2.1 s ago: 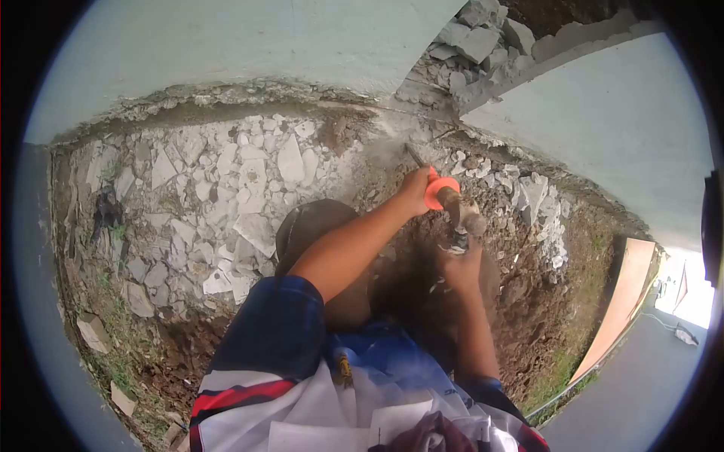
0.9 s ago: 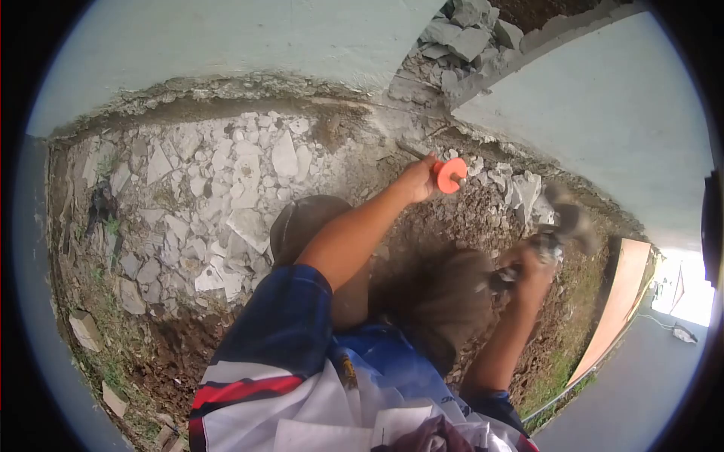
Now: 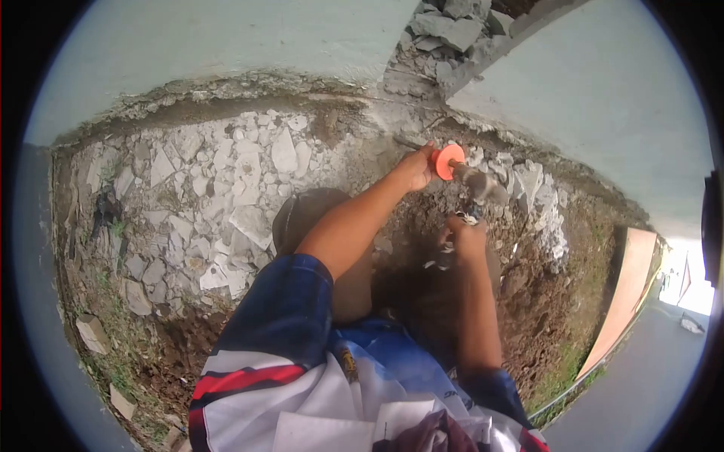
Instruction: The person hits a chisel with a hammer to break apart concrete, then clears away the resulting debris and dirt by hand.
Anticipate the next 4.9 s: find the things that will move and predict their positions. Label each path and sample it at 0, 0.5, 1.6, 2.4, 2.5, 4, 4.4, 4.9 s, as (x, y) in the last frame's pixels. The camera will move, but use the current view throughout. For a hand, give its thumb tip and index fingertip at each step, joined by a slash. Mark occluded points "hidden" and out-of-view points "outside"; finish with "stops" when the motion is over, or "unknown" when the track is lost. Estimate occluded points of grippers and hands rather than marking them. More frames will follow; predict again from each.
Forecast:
chisel with orange hand guard: (443, 160) (443, 157) (441, 151) (440, 154) (438, 155) (440, 152) (413, 180) (402, 170)
hammer with wrapped handle: (474, 201) (542, 228) (578, 252) (655, 183) (638, 180) (631, 243) (479, 220) (481, 224)
left hand: (428, 140)/(442, 148) (426, 143)/(439, 149) (422, 136)/(437, 142) (425, 137)/(439, 142) (427, 137)/(442, 143) (422, 139)/(435, 144) (415, 163)/(419, 166) (398, 151)/(403, 154)
right hand: (466, 215)/(468, 225) (562, 224)/(555, 217) (559, 216)/(551, 209) (660, 137)/(667, 137) (632, 118)/(641, 113) (615, 206)/(610, 208) (462, 236)/(460, 237) (460, 245)/(459, 248)

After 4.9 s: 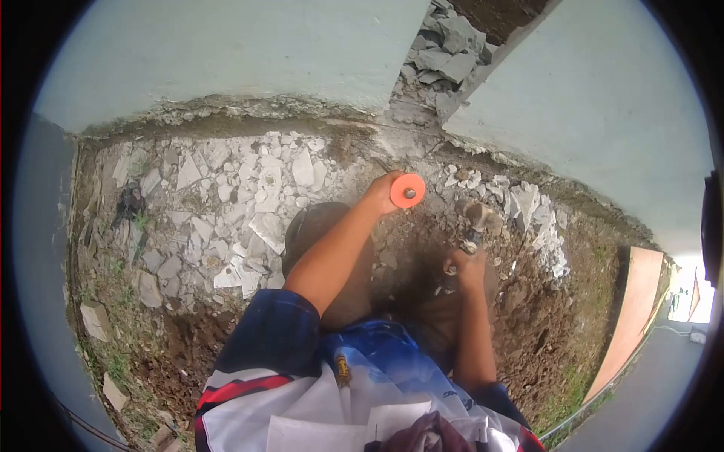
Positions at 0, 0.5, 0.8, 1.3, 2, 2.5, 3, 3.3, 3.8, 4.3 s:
chisel with orange hand guard: (405, 188) (414, 172) (420, 163) (416, 160) (409, 231) (420, 219) (434, 209) (431, 196) (440, 184) (440, 186)
hammer with wrapped handle: (473, 232) (507, 233) (531, 189) (493, 188) (459, 244) (478, 245) (583, 289) (573, 298) (555, 233) (543, 224)
left hand: (402, 171)/(406, 174) (400, 153)/(411, 159) (403, 148)/(414, 154) (399, 149)/(410, 152) (409, 208)/(409, 212) (424, 197)/(426, 202) (431, 187)/(435, 193) (430, 175)/(434, 181) (432, 165)/(444, 173) (432, 167)/(443, 177)
right hand: (455, 251)/(454, 254) (453, 213)/(457, 212) (499, 205)/(501, 203) (474, 212)/(473, 212) (443, 265)/(443, 266) (458, 258)/(457, 260) (541, 268)/(559, 267) (537, 264)/(551, 269) (518, 227)/(527, 223) (508, 225)/(515, 219)

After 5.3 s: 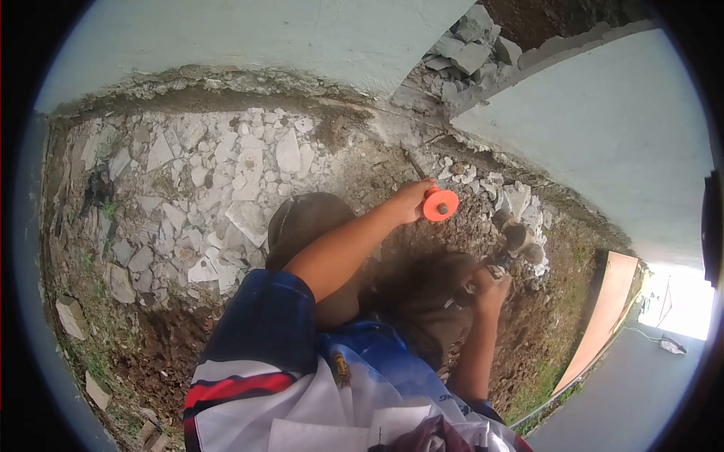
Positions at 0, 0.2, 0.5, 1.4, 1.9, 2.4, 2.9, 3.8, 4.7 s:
chisel with orange hand guard: (437, 200) (442, 193) (441, 183) (452, 171) (448, 164) (450, 165) (452, 167) (453, 171) (446, 170)
hammer with wrapped handle: (505, 255) (530, 248) (580, 290) (524, 225) (485, 210) (484, 205) (609, 280) (553, 219) (476, 207)
left hand: (431, 180)/(436, 187) (436, 172)/(444, 182) (434, 162)/(447, 172) (437, 154)/(450, 160) (441, 148)/(452, 152) (440, 149)/(451, 154) (437, 148)/(449, 155) (441, 157)/(451, 162) (436, 158)/(448, 162)
right hand: (478, 267)/(481, 267) (494, 258)/(499, 255) (537, 256)/(548, 255) (499, 236)/(497, 239) (460, 229)/(465, 223) (462, 222)/(463, 222) (585, 224)/(578, 219) (531, 227)/(535, 225) (454, 226)/(455, 225)

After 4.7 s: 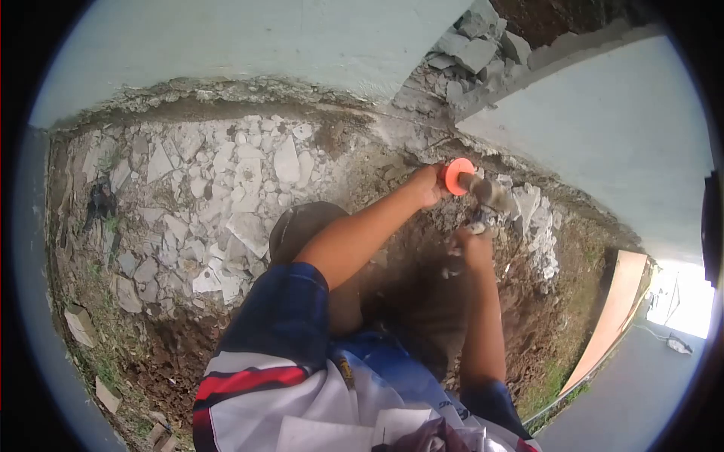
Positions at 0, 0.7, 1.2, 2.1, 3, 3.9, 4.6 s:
chisel with orange hand guard: (452, 175) (440, 203) (428, 191) (429, 193) (457, 171) (413, 199) (417, 223)
hammer with wrapped handle: (484, 211) (541, 259) (472, 230) (472, 236) (501, 247) stops
left hand: (442, 163)/(454, 166) (432, 182)/(441, 187) (428, 188)/(437, 186) (424, 178)/(434, 177) (447, 163)/(452, 171) (409, 190)/(421, 192) (409, 214)/(418, 215)
right hand: (460, 235)/(461, 235) (514, 281)/(517, 279) (453, 262)/(456, 260) (452, 251)/(457, 240) (453, 166)/(456, 175) (416, 200)/(421, 201) (422, 225)/(424, 228)

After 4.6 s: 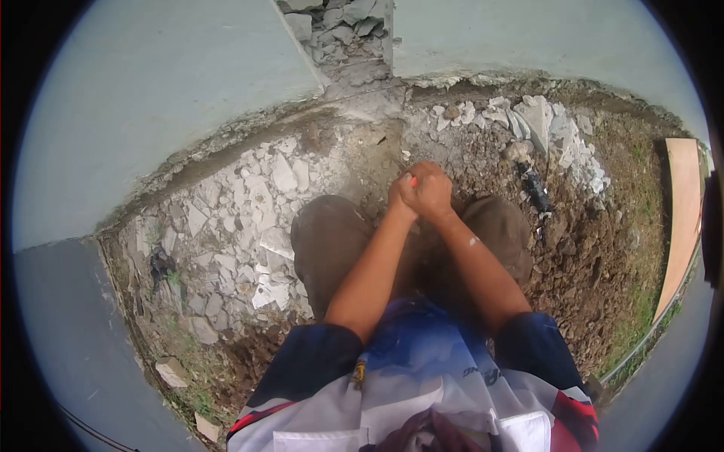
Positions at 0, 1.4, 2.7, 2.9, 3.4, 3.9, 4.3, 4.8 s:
chisel with orange hand guard: (412, 180) (327, 139) (325, 140) (333, 136) stops
hammer with wrapped handle: (529, 176) (530, 162) (352, 132) outside (324, 63) (339, 118) (315, 107) outside
left hand: (407, 175)/(416, 173) (346, 145)/(339, 138) (331, 133)/(327, 119) (341, 146)/(336, 132) (339, 144)/(332, 131) (343, 148)/(338, 134) (344, 149)/(334, 135) (347, 153)/(338, 139)
right hand: (408, 180)/(414, 182) (520, 182)/(527, 171) (344, 156)/(351, 144) (193, 118)/(227, 92) (290, 137)/(307, 116) (334, 162)/(347, 154) (274, 127)/(278, 117) (183, 99)/(193, 78)

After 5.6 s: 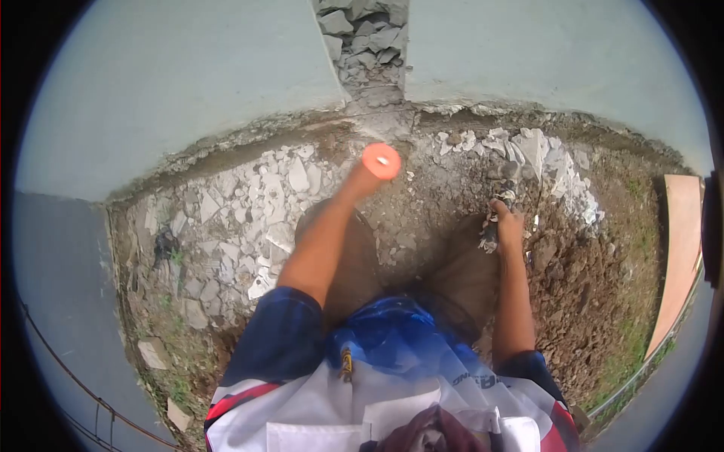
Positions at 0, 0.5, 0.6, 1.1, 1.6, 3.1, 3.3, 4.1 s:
chisel with orange hand guard: (380, 163) (362, 136) (353, 146) (358, 146) (355, 148) (342, 158) (340, 159) (358, 160)
hammer with wrapped handle: (501, 206) (503, 196) (501, 192) (451, 122) (364, 147) (479, 196) (457, 199) (369, 119)
left hand: (393, 172)/(388, 163) (380, 144)/(374, 142) (369, 148)/(363, 145) (371, 153)/(362, 142) (371, 155)/(363, 141) (355, 157)/(348, 154) (355, 159)/(346, 156) (368, 160)/(361, 151)
right hand: (495, 200)/(495, 205) (492, 203)/(492, 210) (489, 203)/(491, 209) (438, 157)/(444, 149) (372, 167)/(378, 154) (461, 212)/(465, 211) (445, 224)/(452, 221) (345, 158)/(346, 142)

